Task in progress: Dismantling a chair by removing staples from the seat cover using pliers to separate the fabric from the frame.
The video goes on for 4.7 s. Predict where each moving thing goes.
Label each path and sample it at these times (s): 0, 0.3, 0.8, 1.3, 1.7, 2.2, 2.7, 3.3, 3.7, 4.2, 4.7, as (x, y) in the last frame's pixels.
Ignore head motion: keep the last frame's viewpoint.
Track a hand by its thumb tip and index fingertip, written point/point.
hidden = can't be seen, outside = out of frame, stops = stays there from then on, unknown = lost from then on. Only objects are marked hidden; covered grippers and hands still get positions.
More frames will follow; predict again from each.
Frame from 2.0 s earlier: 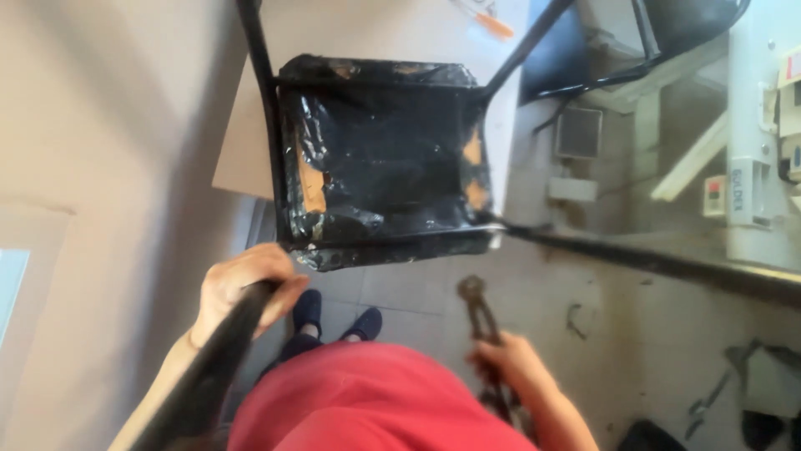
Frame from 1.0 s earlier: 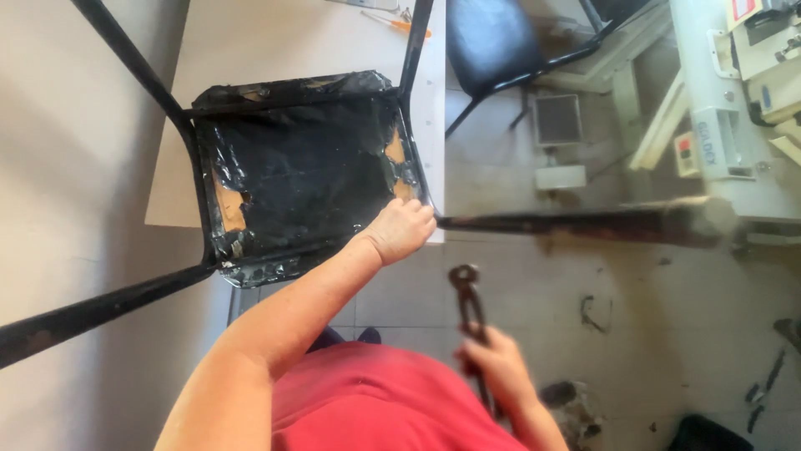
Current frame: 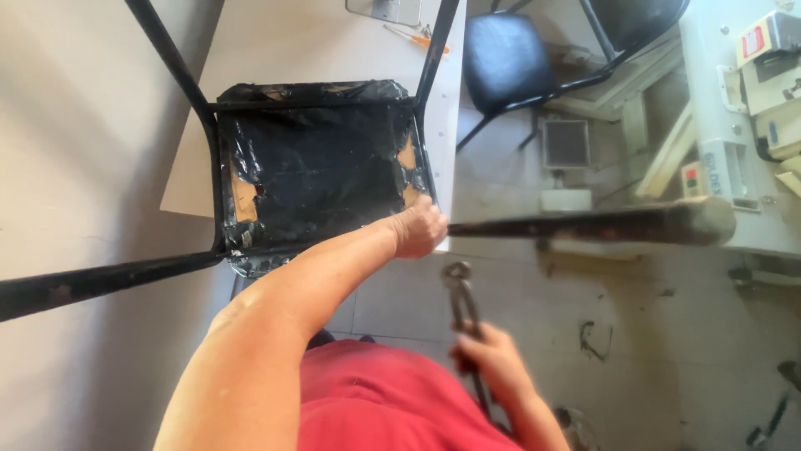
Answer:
left hand: (435, 232)/(434, 227) (434, 231)/(432, 225) (423, 231)/(426, 231) (430, 238)/(426, 226) (421, 231)/(420, 241) (430, 235)/(433, 229) (423, 228)/(419, 238) (426, 237)/(426, 230) (438, 232)/(422, 235) (429, 236)/(425, 229) (434, 233)/(429, 237)

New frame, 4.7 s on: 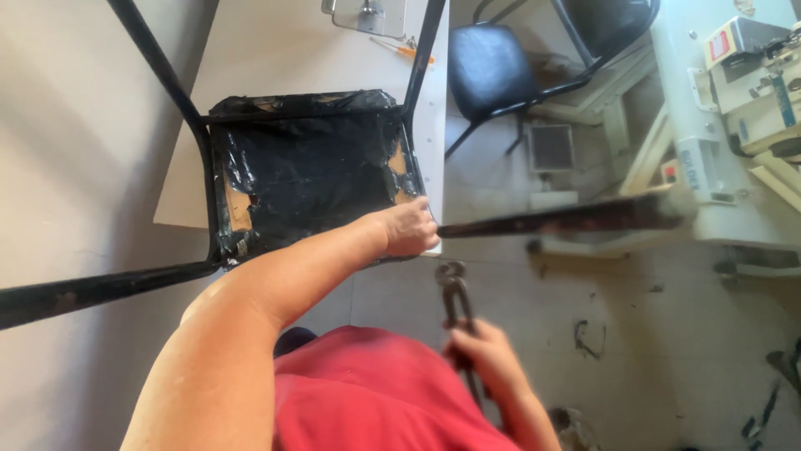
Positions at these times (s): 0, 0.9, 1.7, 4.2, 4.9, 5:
dark metal pliers: (459, 323) (462, 322) (463, 323) hidden (422, 128) (421, 128)
left hand: (426, 234)/(421, 238) (430, 234)/(424, 233) (427, 235)/(418, 239) (384, 31)/(379, 28) (304, 342)/(302, 337) (296, 343)/(294, 339)

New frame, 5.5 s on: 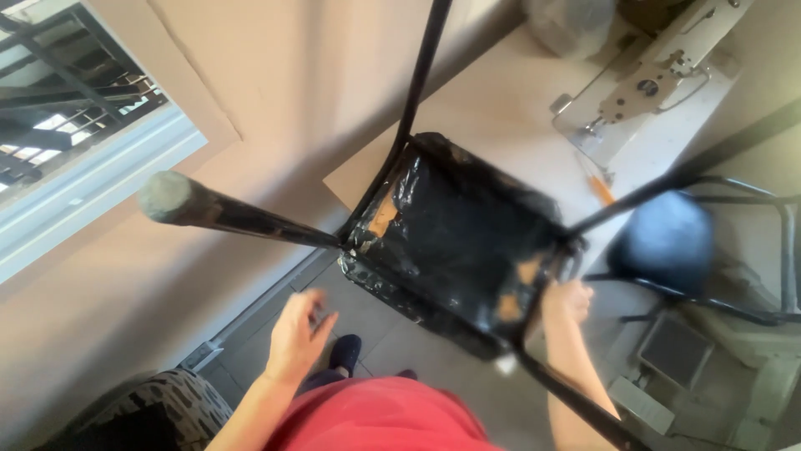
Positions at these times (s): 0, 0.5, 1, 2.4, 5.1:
black metal chair frame: (432, 294) (425, 292) (442, 273) outside (527, 378)
left hand: (335, 317)/(324, 298) (363, 210)/(353, 228) (384, 216)/(362, 215) outside (420, 277)/(410, 249)
right hand: (553, 279)/(569, 289) (538, 272)/(538, 287) (523, 266)/(523, 283) unknown

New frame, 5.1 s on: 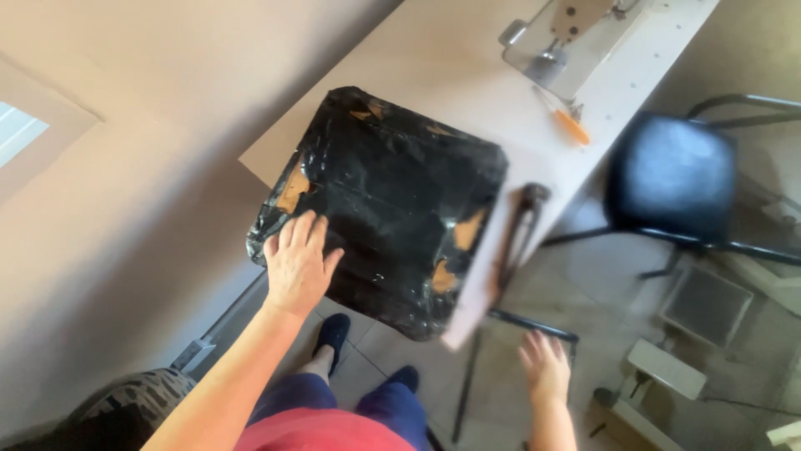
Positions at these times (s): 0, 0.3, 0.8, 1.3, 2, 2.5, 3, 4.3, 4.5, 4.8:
wooden chair seat with black edging: (382, 210) (374, 205) (367, 185) (343, 187) (377, 200) (341, 181) (378, 212) (386, 186) stops
black plastic seat cover: (382, 210) (374, 205) (381, 188) (358, 193) (361, 197) (351, 217) (381, 247) (372, 313) (385, 303) (331, 383)
left hand: (338, 251)/(322, 220) (310, 226)/(298, 208) (303, 223)/(294, 218) (281, 194)/(277, 185) (358, 170)/(354, 177) (339, 201)/(337, 206) (380, 138)/(394, 108) (423, 261)/(447, 240) (426, 259)/(448, 243) (423, 254)/(449, 240)
right hand: (525, 350)/(540, 336) (503, 355)/(510, 342) (325, 209)/(321, 188) (313, 196)/(327, 197) (318, 100)/(344, 108) (324, 158)/(353, 164) (434, 187)/(444, 212) (449, 283)/(461, 305) (430, 315)/(435, 314) (243, 355)/(270, 373)

